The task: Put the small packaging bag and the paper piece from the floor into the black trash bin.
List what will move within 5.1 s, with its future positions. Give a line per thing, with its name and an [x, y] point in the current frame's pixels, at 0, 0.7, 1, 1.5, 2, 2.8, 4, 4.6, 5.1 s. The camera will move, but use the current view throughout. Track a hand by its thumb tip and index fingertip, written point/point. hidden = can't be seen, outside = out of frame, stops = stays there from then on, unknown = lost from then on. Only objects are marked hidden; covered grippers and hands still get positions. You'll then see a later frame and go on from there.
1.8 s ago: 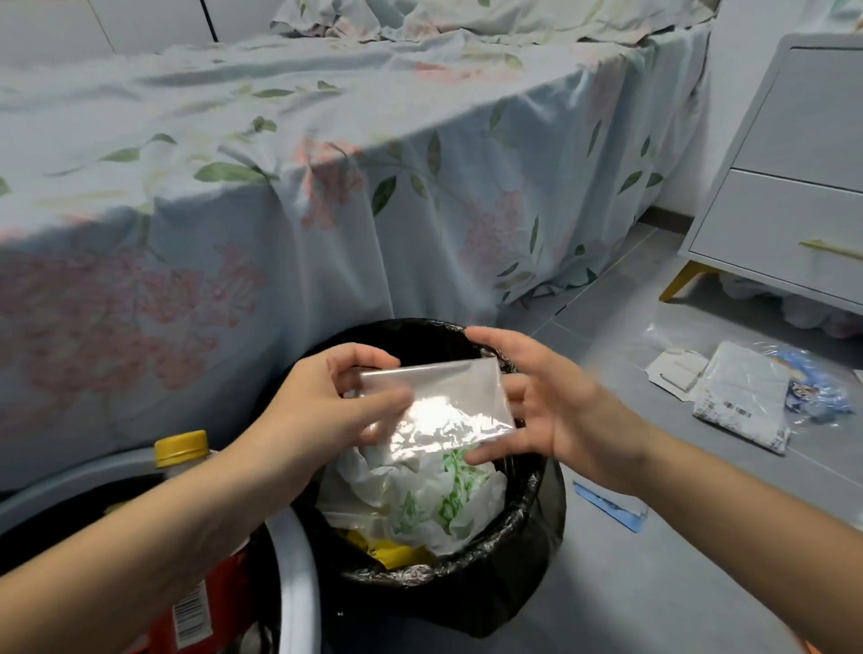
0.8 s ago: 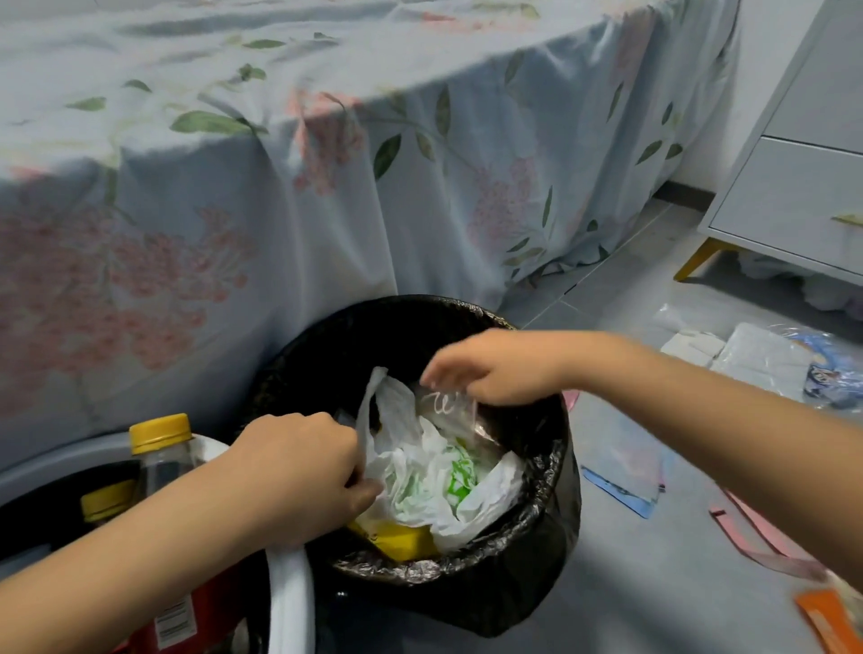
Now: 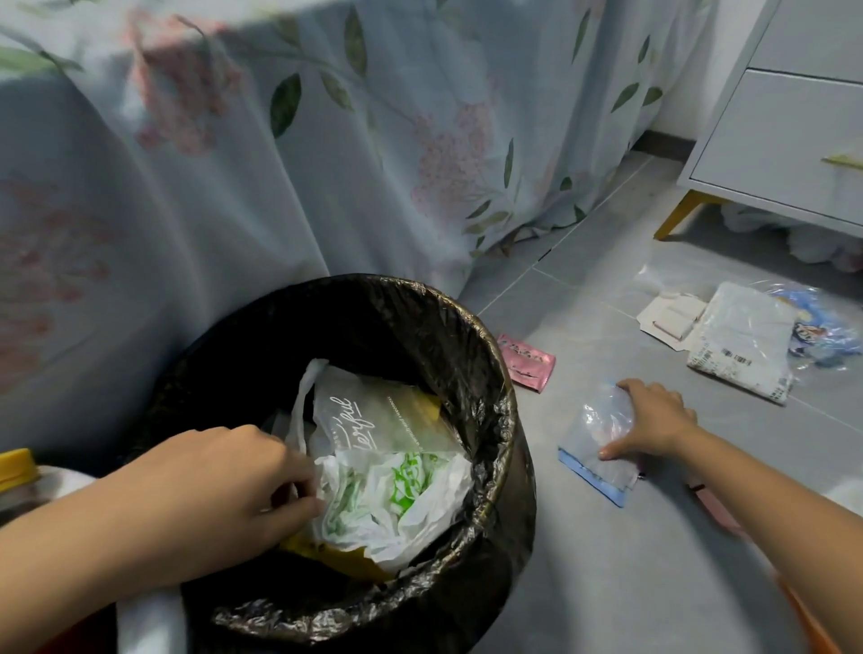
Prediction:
frosted white pouch: [603, 434] hidden [250, 437] [223, 421] [145, 566] [379, 441] [350, 450] stops
light blue printed pouch: [597, 465] [597, 465] [597, 465] [597, 465] [597, 465] [597, 465] [597, 444] [669, 298] [371, 393]
left hand: [325, 503]/[335, 469] [391, 411]/[380, 360] [351, 351]/[378, 337] [205, 294]/[321, 341] [345, 436]/[351, 410] [317, 490]/[298, 479] [394, 505]/[395, 460] [439, 469]/[409, 358] [357, 402]/[387, 389]
right hand: [594, 455]/[620, 386] [610, 233]/[601, 178] [365, 337]/[379, 246] [403, 350]/[382, 335] [413, 341]/[352, 345] [435, 474]/[416, 460] [591, 441]/[635, 395] [670, 289]/[637, 221] [410, 388]/[395, 326]

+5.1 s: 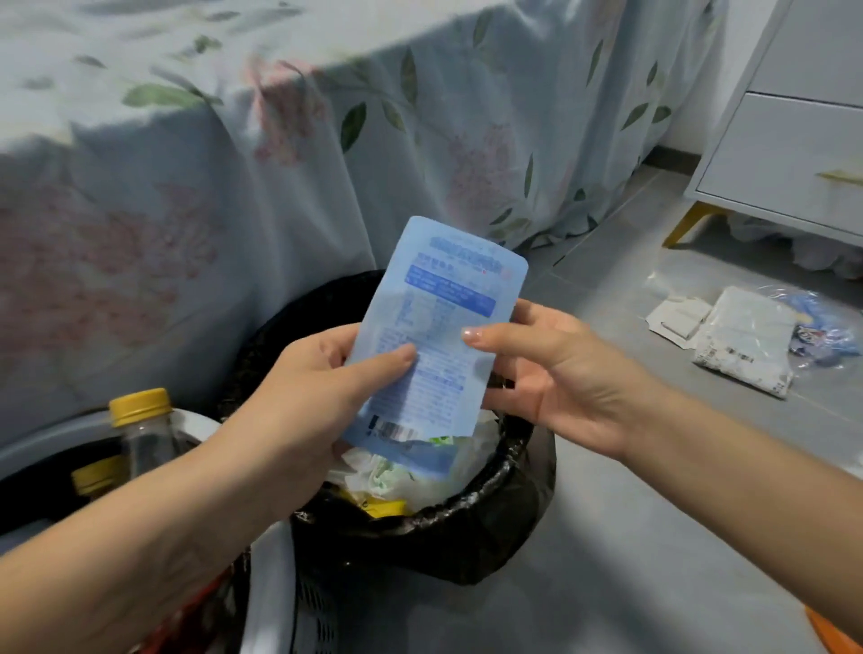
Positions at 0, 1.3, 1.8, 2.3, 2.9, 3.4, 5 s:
light blue printed pouch: [434, 344] [461, 443] [430, 389] stops
small magenta sachet: hidden hidden hidden hidden [562, 439] hidden [421, 353]
left hand: [420, 355]/[440, 349] [392, 457]/[361, 452] [397, 468]/[357, 454] [397, 469]/[360, 456] [397, 459]/[364, 457] [395, 456]/[358, 455] [395, 455]/[366, 450]
right hand: [463, 342]/[446, 300] [455, 442]/[437, 435] [551, 338]/[532, 323] [521, 418]/[517, 413] [573, 455]/[572, 433] [537, 443]/[546, 427] [402, 362]/[423, 356]

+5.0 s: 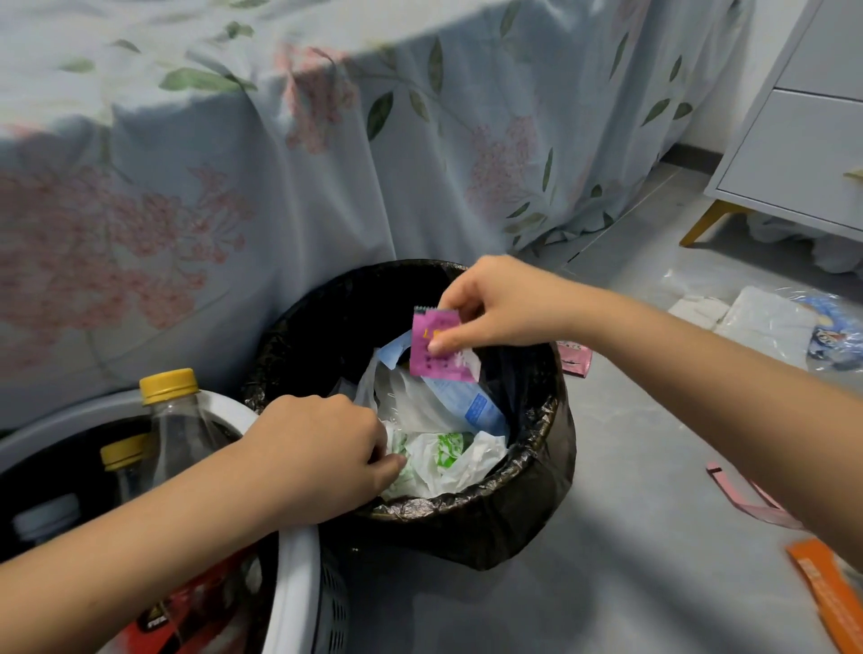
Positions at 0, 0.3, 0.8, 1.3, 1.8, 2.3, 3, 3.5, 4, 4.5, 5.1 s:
small magenta sachet: [440, 344] [481, 405] stops
yellow panda snack packet: hidden hidden hidden hidden [589, 354] [507, 231] [353, 348] [407, 410] stops
clear bag with white label: hidden hidden hidden hidden [597, 356] [515, 233] [501, 298] [438, 307] [393, 426] [389, 407] [389, 407]
left hand: [415, 443]/[384, 438] [412, 444]/[373, 443] [412, 447]/[365, 448] [412, 449]/[374, 445] [413, 444]/[382, 439] [439, 300]/[403, 234] [345, 352]/[333, 345] [405, 315]/[403, 305] [377, 396]/[359, 397] [417, 431]/[376, 427] [414, 418]/[384, 414]
right hand: [424, 351]/[444, 346] [516, 244]/[514, 233] unknown

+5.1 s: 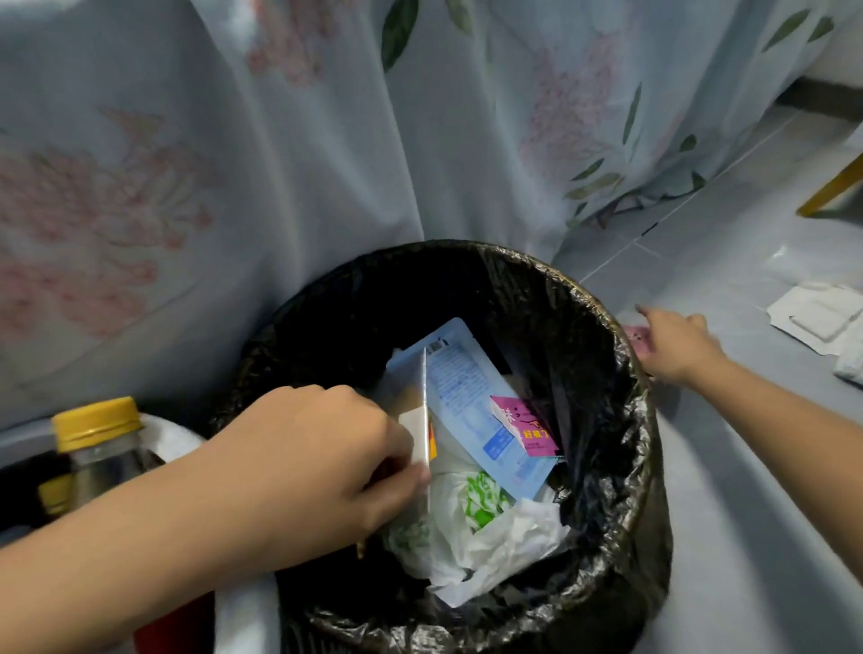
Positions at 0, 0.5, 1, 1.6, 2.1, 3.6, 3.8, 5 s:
pink foil wrapper: [638, 341] [660, 375] [707, 216] [463, 426] [512, 433] stops
pink torn packaging strip: outside outside outside outside outside [410, 360] [479, 373] [479, 373]
left hand: [433, 480]/[398, 449] [457, 478]/[427, 446] [458, 591]/[402, 512] [440, 551]/[362, 521] [631, 577]/[631, 491] outside/[392, 581] outside/[430, 551] [659, 573]/[571, 491]
right hand: [618, 348]/[638, 307] [635, 378]/[662, 389] [805, 205]/[750, 210] [461, 401]/[466, 378] [853, 451]/[849, 426] [425, 409]/[477, 387] [509, 258]/[518, 235] outside

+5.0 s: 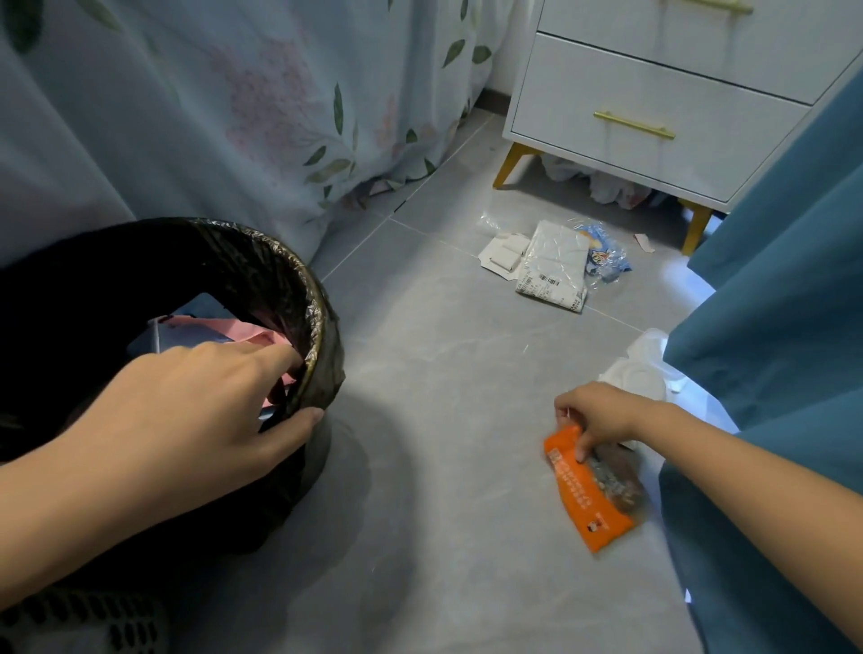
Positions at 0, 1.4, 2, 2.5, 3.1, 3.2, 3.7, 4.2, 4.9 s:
orange and clear packaging bag: [596, 483] outside [154, 419] [200, 344] stops
white plastic clamshell case: [638, 373] [638, 373] [638, 373] [638, 373] [638, 373] [642, 366] [617, 368] [524, 270] [285, 260]
left hand: [321, 410]/[281, 389] [115, 439]/[71, 447] [82, 470]/[52, 472] [214, 417]/[228, 391] [388, 395]/[375, 394] [394, 398]/[380, 399] [399, 400]/[406, 392] [422, 347]/[425, 258] [344, 220]/[382, 239]
right hand: [572, 457]/[564, 427] [169, 246]/[154, 233] [246, 410]/[229, 423] [385, 246]/[360, 234] [610, 408]/[628, 372] [610, 408]/[636, 358] [575, 396]/[597, 375] [548, 253]/[549, 279] [286, 276]/[316, 177]

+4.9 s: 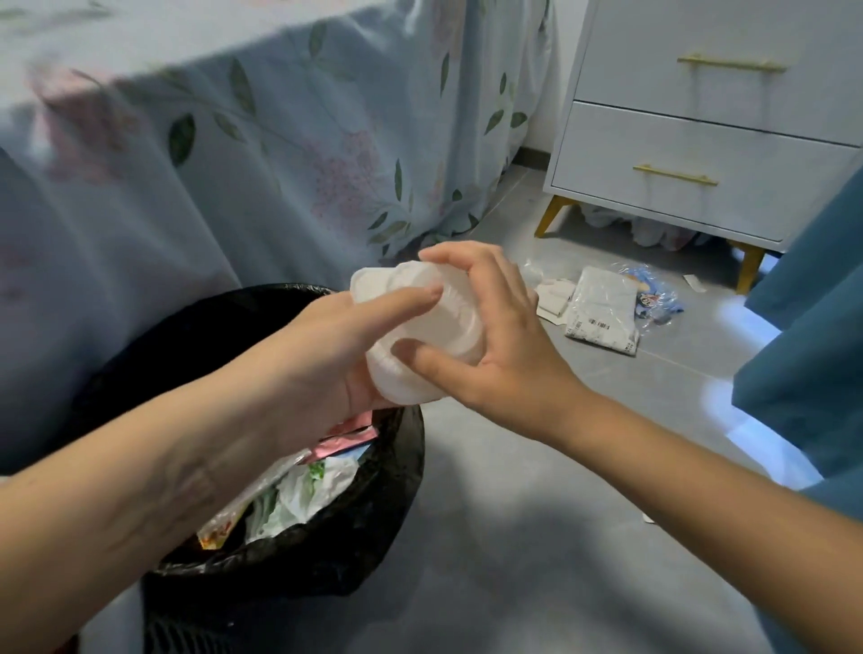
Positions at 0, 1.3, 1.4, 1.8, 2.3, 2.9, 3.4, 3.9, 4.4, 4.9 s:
white plastic clamshell case: [415, 330] [271, 345] [263, 346] stops
white rectangular paper tag: [649, 518] [661, 485] [657, 481] [624, 520] [619, 525] [613, 528] [525, 363] [320, 370] [276, 470] [276, 470]
left hand: [443, 290]/[467, 301] [357, 363]/[361, 339] [401, 380]/[403, 363] [399, 389]/[405, 381] [384, 397]/[392, 376] [370, 400]/[376, 377] [375, 381]/[380, 361] [315, 357]/[305, 330] [266, 396]/[267, 367] [540, 313]/[533, 317]
right hand: [396, 338]/[414, 253] [651, 499]/[623, 428] [642, 495]/[626, 433] [596, 461]/[599, 442] [606, 534]/[596, 481] [597, 510]/[595, 481] [543, 341]/[550, 324] [376, 321]/[382, 301] [432, 307]/[437, 316] [614, 333]/[620, 336]

